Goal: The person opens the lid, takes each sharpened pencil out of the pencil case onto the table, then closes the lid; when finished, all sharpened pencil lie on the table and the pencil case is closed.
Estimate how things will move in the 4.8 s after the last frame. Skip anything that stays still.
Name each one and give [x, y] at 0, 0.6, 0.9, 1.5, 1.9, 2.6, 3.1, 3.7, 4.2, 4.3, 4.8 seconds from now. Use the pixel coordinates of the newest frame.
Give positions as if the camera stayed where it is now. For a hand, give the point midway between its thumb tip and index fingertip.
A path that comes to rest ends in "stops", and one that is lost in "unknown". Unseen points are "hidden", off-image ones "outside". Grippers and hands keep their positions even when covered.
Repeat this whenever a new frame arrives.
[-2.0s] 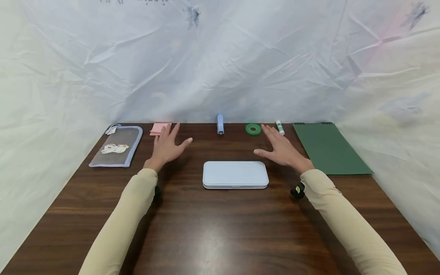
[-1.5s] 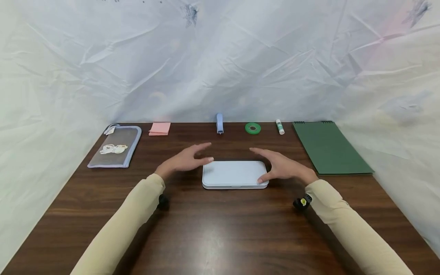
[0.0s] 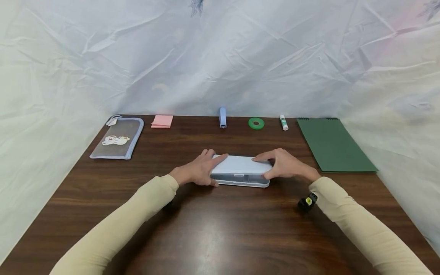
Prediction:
pale blue pencil case: [240, 170] [238, 170] [237, 171] [237, 161] stops
left hand: [225, 170] [220, 169] [214, 167] [213, 166] [211, 167] [218, 168] unknown
right hand: [259, 169] [258, 171] [258, 168] [259, 132] [258, 126] [264, 133] [259, 166] stops

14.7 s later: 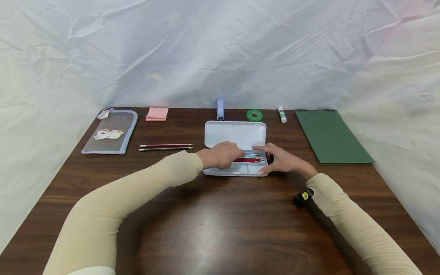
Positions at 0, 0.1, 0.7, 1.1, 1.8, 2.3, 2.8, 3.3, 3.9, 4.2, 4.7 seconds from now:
bright red pencil: [236, 160] [236, 160] [236, 157] [238, 156] [208, 142] [173, 155] [173, 155] [172, 151] [173, 149] [178, 149] [178, 149]
left hand: [239, 160] [239, 158] [238, 157] [240, 156] [205, 143] [170, 156] [171, 157] [170, 152] [169, 149] [178, 145] [229, 157]

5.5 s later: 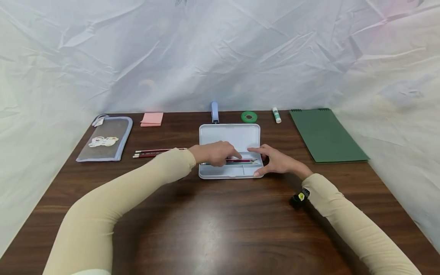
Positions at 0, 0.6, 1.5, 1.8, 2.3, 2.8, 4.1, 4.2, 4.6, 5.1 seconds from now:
teal pencil: [229, 162] [229, 161] [199, 152] [182, 155] [165, 161] [164, 159] [160, 155] stops
left hand: [234, 160] [234, 159] [205, 152] [184, 156] [168, 160] [165, 159] [172, 150] [181, 149] [220, 158] [232, 161]

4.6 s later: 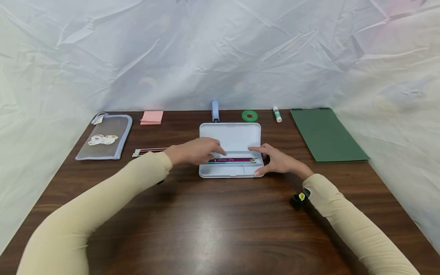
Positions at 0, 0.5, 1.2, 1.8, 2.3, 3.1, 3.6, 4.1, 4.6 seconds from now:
dark magenta pencil: [229, 160] [230, 160] [230, 161] [231, 160] [218, 151] [170, 160] [166, 161] [162, 159] [163, 157]
left hand: [220, 157] [233, 160] [235, 161] [237, 161] [223, 151] [174, 160] [169, 161] [165, 160] [165, 157]

